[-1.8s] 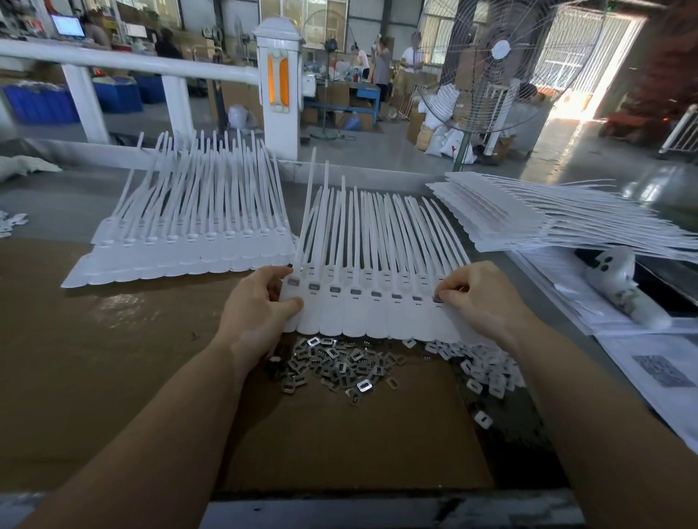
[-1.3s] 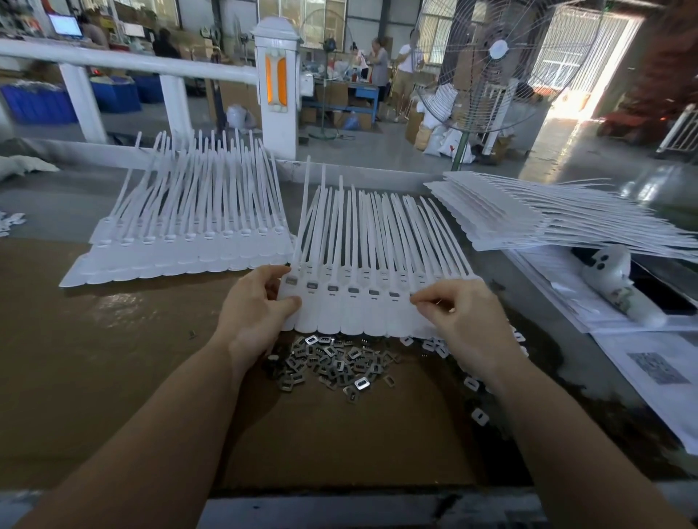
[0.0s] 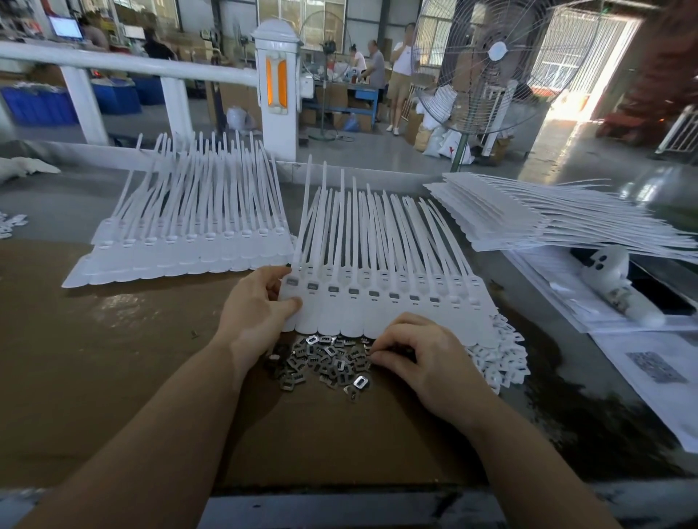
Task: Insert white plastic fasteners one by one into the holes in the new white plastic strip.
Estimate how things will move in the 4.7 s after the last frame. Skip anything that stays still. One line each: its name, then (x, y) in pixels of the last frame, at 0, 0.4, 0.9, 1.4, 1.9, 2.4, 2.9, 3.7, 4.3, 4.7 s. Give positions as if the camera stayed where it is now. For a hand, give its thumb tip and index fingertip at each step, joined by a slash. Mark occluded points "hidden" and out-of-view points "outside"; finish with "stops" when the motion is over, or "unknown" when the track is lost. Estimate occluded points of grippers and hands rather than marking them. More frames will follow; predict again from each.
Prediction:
small metal clip: hidden hidden hidden hidden (380, 347) (388, 332) (428, 302) (458, 289) (456, 299) (454, 297)
right hand: (368, 351)/(367, 351) (374, 336)/(377, 341) (421, 291)/(413, 294) (443, 269)/(426, 274) (372, 344)/(366, 337) (388, 330)/(386, 329) (428, 302)/(424, 299) (459, 287)/(456, 282) (460, 291)/(451, 299) (464, 284)/(454, 284)

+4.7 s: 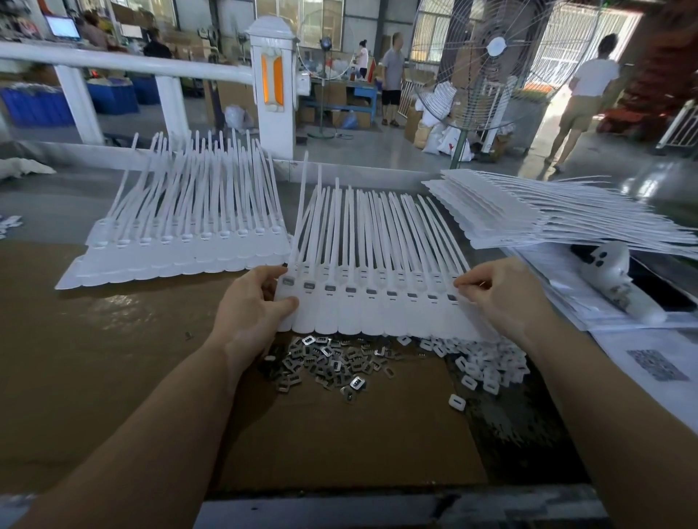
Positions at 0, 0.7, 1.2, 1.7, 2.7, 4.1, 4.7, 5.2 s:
small metal clip: hidden hidden hidden hidden (362, 363) (473, 295) stops
white plastic fastener: (457, 402) (453, 400) (398, 359) hidden hidden (397, 357) stops
right hand: (462, 281)/(452, 281) (449, 422)/(436, 385) (397, 375)/(389, 360) (377, 364)/(370, 359) (351, 360)/(348, 349) (477, 289)/(469, 295) (419, 325)/(408, 321) (387, 350)/(386, 345)

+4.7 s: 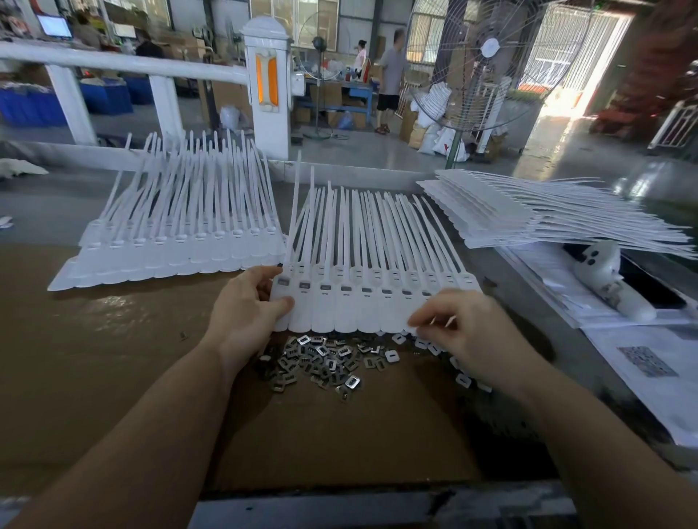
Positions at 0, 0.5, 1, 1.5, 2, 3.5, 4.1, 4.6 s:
white plastic fastener: (392, 356) (389, 352) (336, 285) (288, 274) (287, 276) (285, 286) stops
right hand: (413, 324)/(402, 321) (381, 349)/(380, 344) (333, 287)/(327, 282) (292, 273)/(282, 270) (290, 275)/(280, 273) (284, 300)/(283, 291) (346, 290)/(332, 287) (412, 340)/(399, 340)

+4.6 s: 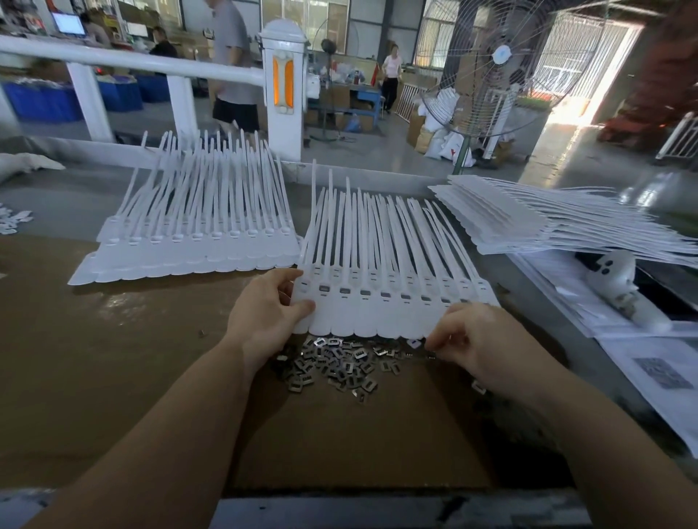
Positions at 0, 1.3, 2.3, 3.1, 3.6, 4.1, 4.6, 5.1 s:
white plastic fastener: (414, 342) (399, 332) (325, 285) stops
right hand: (428, 345)/(415, 344) (397, 327)/(396, 328) (334, 273)/(324, 279) (331, 280)/(323, 282) (329, 277)/(323, 281) (332, 280)/(322, 281) (324, 292)/(319, 288) (373, 303)/(358, 296)

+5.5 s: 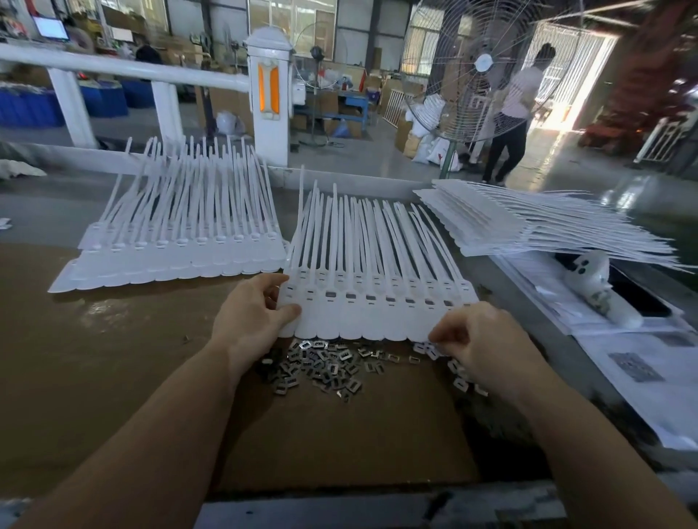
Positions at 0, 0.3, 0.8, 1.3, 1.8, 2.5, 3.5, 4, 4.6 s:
white plastic fastener: (420, 347) (420, 342) (390, 314) (362, 287) (332, 293) stops
white plastic fastener: hidden hidden hidden hidden hidden hidden hidden (433, 353) (411, 312)
right hand: (433, 340)/(423, 337) (416, 337)/(410, 329) (420, 323)/(420, 329) (366, 288)/(356, 280) (336, 283)/(330, 289) (339, 288)/(341, 284) (413, 310)/(401, 306) (430, 347)/(416, 339) (408, 313)/(401, 308)

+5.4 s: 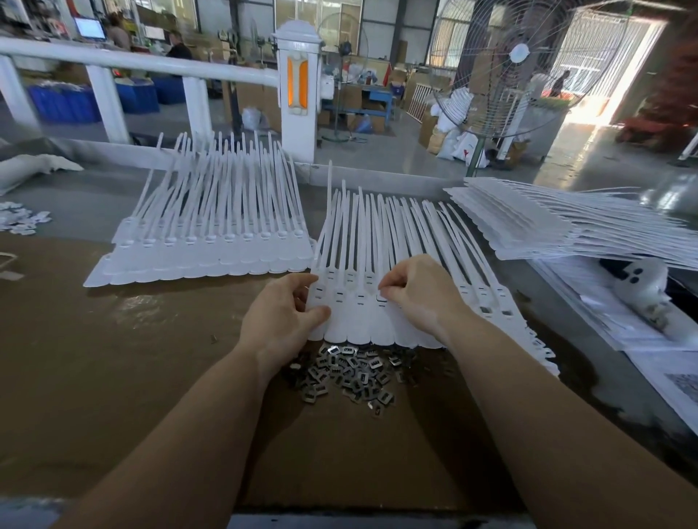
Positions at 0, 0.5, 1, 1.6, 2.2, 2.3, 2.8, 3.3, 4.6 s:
white plastic fastener: hidden hidden hidden hidden (494, 378) (498, 376) (493, 365) (407, 295) (401, 302)
right hand: (384, 284)/(377, 288) (403, 299)/(375, 290) (411, 309)/(375, 291) (482, 362)/(472, 359) (492, 391)/(487, 390) (503, 376)/(493, 373) (494, 367)/(486, 368) (413, 287)/(404, 287) (418, 305)/(399, 298)

